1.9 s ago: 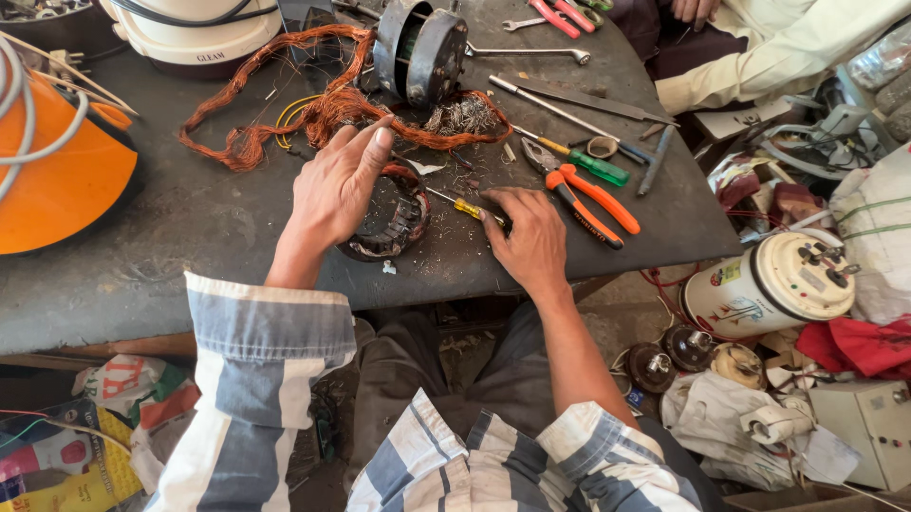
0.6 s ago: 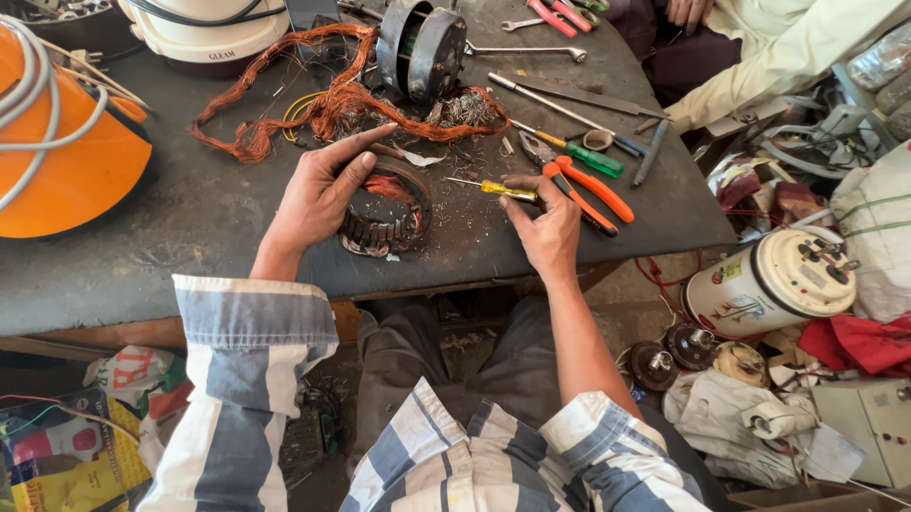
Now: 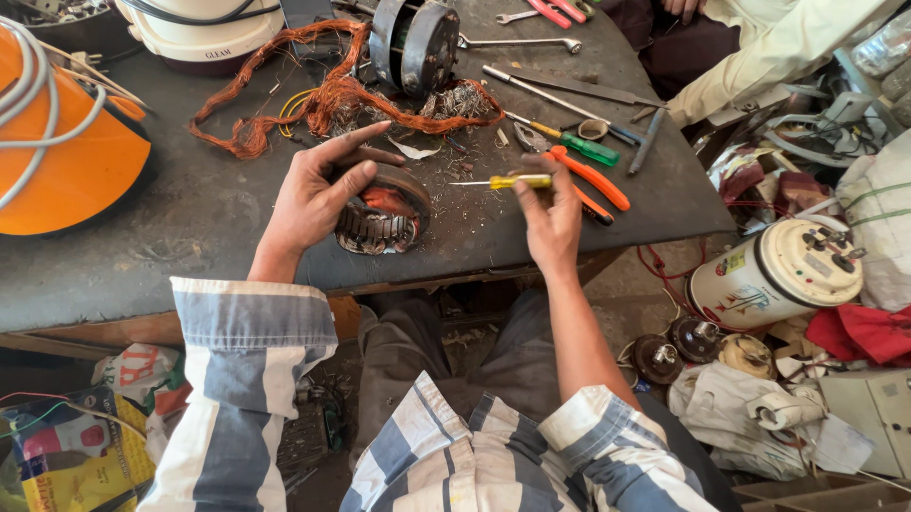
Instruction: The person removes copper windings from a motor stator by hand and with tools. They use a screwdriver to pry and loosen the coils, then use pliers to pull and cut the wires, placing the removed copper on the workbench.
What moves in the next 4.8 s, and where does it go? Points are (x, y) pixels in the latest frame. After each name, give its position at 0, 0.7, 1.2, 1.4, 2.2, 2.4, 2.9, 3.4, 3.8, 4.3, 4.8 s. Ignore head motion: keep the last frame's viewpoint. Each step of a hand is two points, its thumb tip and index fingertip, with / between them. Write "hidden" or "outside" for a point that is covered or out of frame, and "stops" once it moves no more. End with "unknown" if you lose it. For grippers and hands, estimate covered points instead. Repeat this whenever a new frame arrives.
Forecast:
ring-shaped motor stator with copper windings: (382, 209) (390, 210) (391, 202) (393, 199) (382, 205) (362, 203) (348, 223) (348, 222) (350, 221) (359, 221) (361, 220)
small yellow-handled screwdriver: (503, 182) (447, 225) (450, 231) (456, 225) (494, 276) (480, 285) (467, 283) (438, 273) (435, 266) (391, 267) (375, 265)
left hand: (376, 165)/(386, 124) (405, 172)/(413, 122) (404, 146)/(407, 108) (408, 142)/(407, 110) (407, 179)/(382, 128) (361, 167)/(337, 134) (312, 180)/(301, 152) (315, 180)/(316, 155) (309, 175)/(319, 155) (316, 176)/(323, 158) (320, 177)/(326, 160)
right hand: (516, 183)/(522, 163) (472, 208)/(467, 194) (450, 249)/(455, 219) (460, 244)/(462, 214) (494, 284)/(492, 261) (483, 293)/(478, 269) (470, 292)/(463, 266) (443, 286)/(430, 252) (439, 276)/(427, 246) (396, 282)/(376, 259) (396, 295)/(374, 264)

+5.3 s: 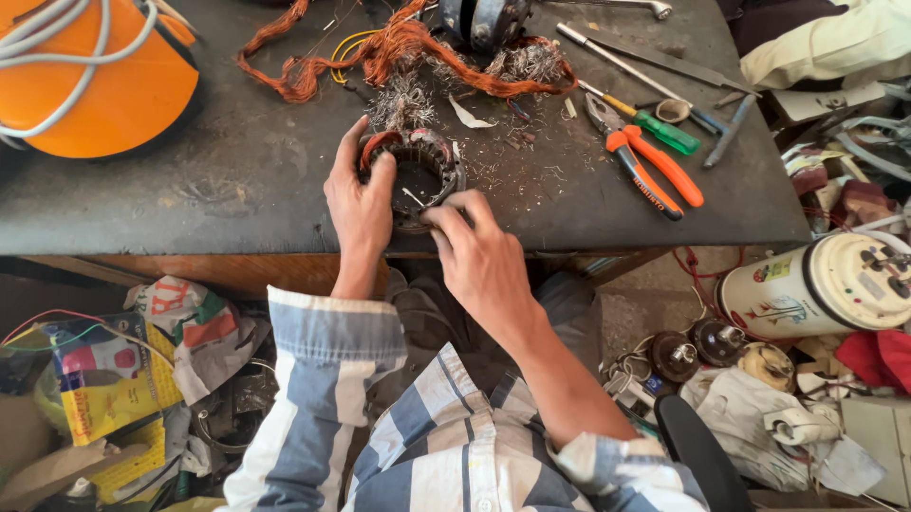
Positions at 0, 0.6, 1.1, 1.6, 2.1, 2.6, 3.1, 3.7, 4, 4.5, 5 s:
ring-shaped motor stator with copper windings: (413, 179) (410, 183) (406, 185) (404, 186) (408, 184) (404, 182) (405, 180) (399, 184) (407, 181) (444, 184) (466, 188)
small yellow-handled screwdriver: (430, 227) (447, 222) (448, 204) (450, 199) (454, 177) (446, 163) (462, 165) (428, 112) (457, 155) (518, 203) (522, 219)
left hand: (384, 159)/(364, 120) (387, 185)/(362, 109) (383, 186)/(342, 103) (382, 181)/(344, 101) (380, 184)/(332, 98) (377, 177)/(329, 96) (378, 177)/(335, 95) (374, 182)/(313, 103) (383, 183)/(335, 99) (424, 160)/(399, 68) (467, 163)/(474, 70)
right hand: (436, 234)/(433, 214) (438, 243)/(442, 193) (432, 219)/(435, 197) (447, 207)/(440, 188) (442, 173)/(456, 159) (432, 157)/(443, 142) (450, 157)/(475, 114) (416, 119)/(426, 93) (442, 139)/(462, 117) (517, 194)/(544, 183) (522, 215)/(549, 211)

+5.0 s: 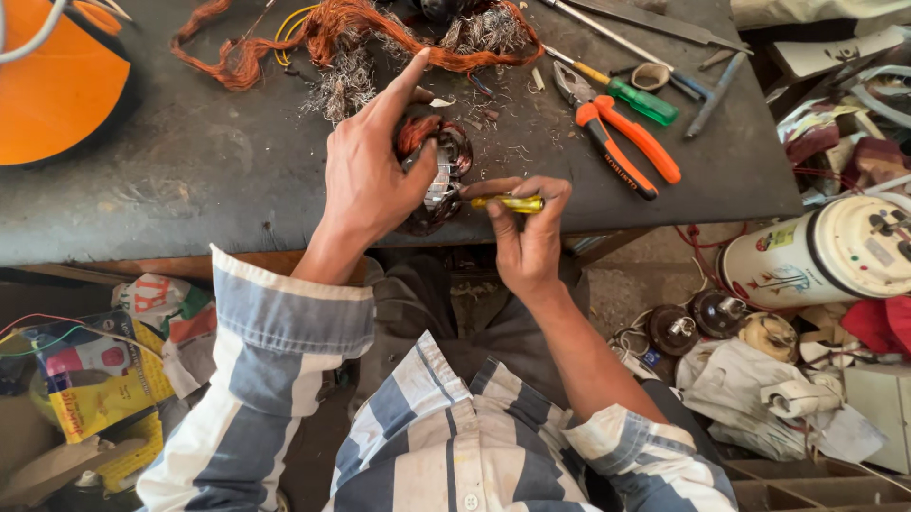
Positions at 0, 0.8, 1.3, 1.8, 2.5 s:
small yellow-handled screwdriver: (491, 203) (519, 205) (494, 208) (491, 212) (460, 184)
left hand: (428, 146)/(423, 44) (400, 151)/(405, 48) (406, 149)/(416, 44) (411, 152)/(421, 49) (418, 149)/(424, 46)
right hand: (490, 200)/(519, 194) (518, 205)/(550, 201) (498, 211)/(531, 205) (480, 201)/(521, 195) (440, 184)/(467, 162)

